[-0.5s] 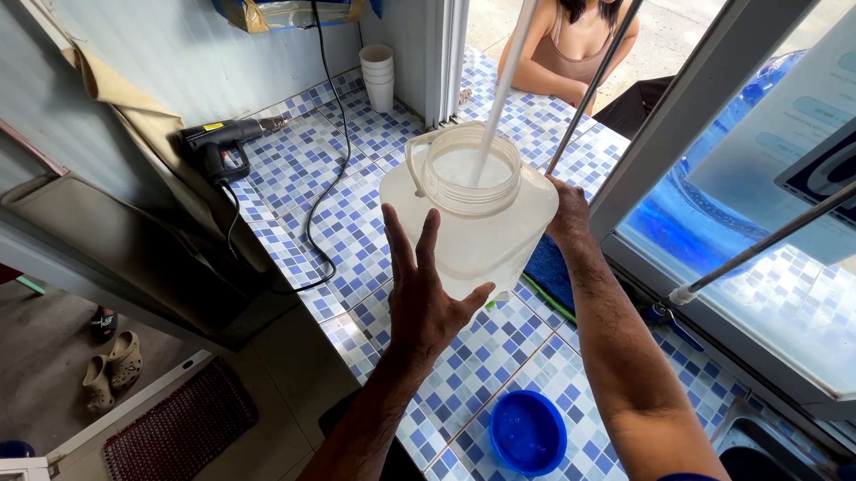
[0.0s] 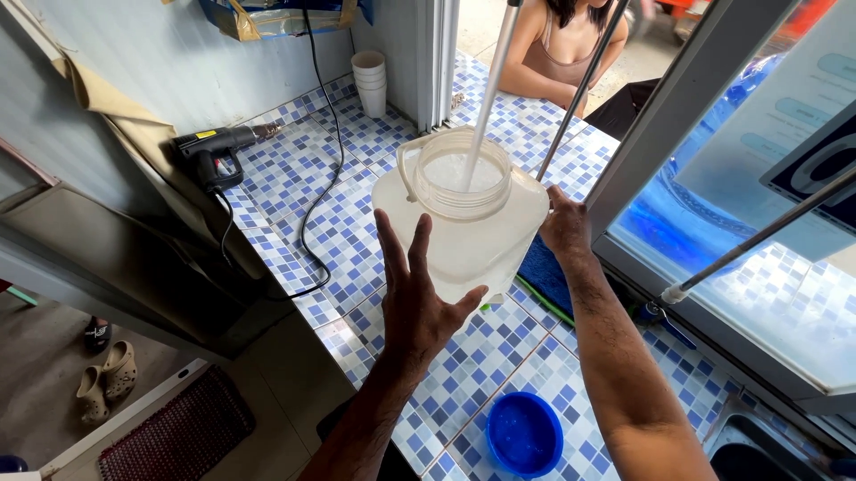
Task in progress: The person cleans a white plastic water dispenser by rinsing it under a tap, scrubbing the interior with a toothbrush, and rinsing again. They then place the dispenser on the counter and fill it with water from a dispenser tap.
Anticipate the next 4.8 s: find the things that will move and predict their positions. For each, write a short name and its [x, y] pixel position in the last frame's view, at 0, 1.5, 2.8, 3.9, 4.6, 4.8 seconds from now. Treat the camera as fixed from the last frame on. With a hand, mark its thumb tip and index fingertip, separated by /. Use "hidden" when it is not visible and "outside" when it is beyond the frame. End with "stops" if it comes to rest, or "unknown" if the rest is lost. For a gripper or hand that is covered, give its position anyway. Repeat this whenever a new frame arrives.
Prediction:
right hand: [538, 201]/[541, 204] [526, 190]/[520, 191] [540, 201]/[538, 201] stops

